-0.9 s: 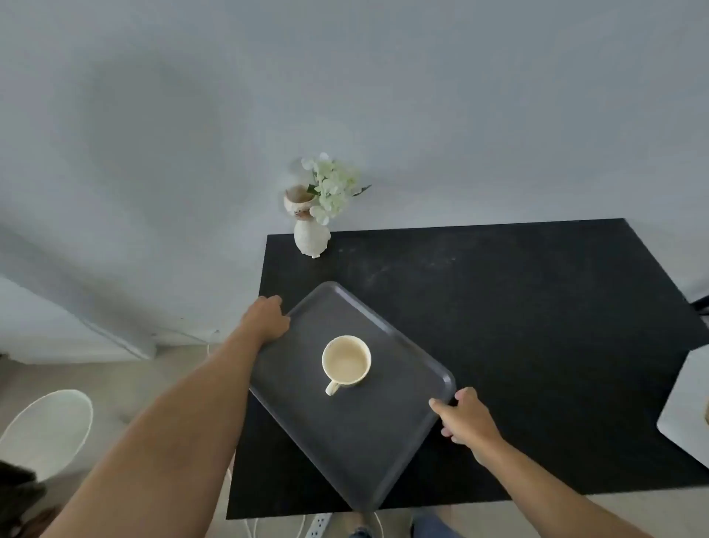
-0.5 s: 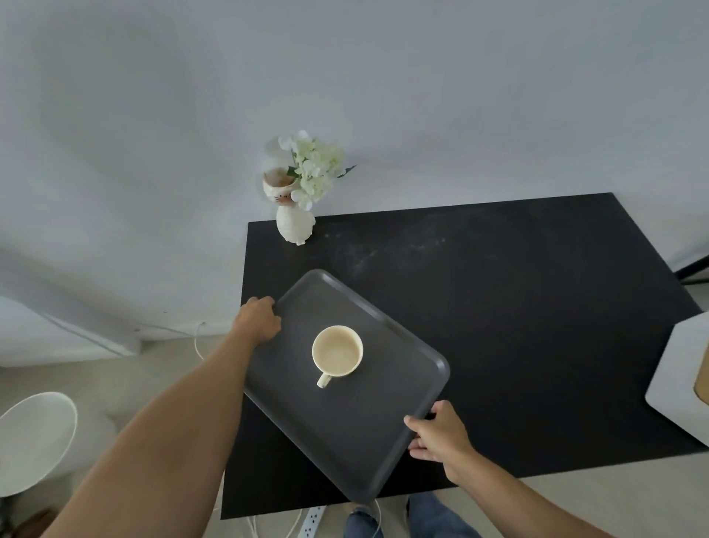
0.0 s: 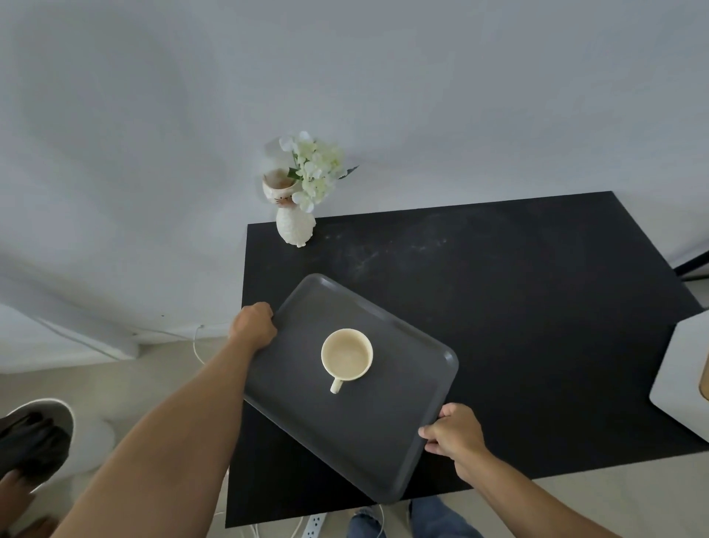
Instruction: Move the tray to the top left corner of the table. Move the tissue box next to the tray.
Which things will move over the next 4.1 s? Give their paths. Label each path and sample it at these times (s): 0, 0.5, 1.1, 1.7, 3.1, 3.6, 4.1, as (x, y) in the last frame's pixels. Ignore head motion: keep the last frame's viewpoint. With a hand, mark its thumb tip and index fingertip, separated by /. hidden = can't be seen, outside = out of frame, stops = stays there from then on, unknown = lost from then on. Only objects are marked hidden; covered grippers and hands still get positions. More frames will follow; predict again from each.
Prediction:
dark gray tray: (350, 385) (372, 358) (405, 312) (409, 271) (406, 260) (400, 261) (400, 261)
cream mug: (347, 356) (374, 334) (401, 293) (404, 252) (400, 239) stops
left hand: (266, 325)/(268, 319) (288, 333)/(283, 330) (320, 309)/(314, 312) (330, 273)/(325, 276) (344, 264)/(328, 266) (426, 295)/(398, 292) (596, 368)/(546, 350)
right hand: (422, 436)/(426, 424) (463, 377)/(464, 365) (486, 311)/(482, 303) (484, 263)/(481, 260) (472, 245)/(484, 243) (562, 256)/(567, 252) outside

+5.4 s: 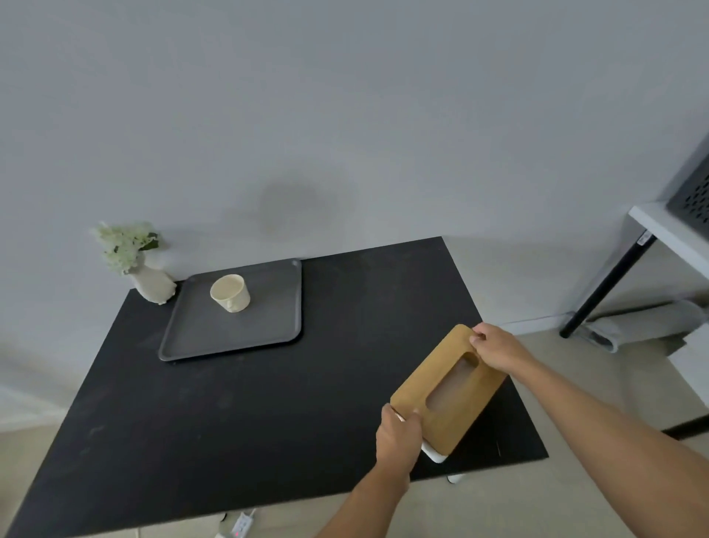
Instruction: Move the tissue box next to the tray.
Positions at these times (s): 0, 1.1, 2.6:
white tissue box with wooden lid: (448, 392) (357, 302) (342, 261)
left hand: (413, 407)/(395, 404) (303, 295)/(310, 287) (297, 251)/(303, 249)
right hand: (473, 334)/(471, 336) (381, 273)/(384, 271) (363, 233)/(366, 232)

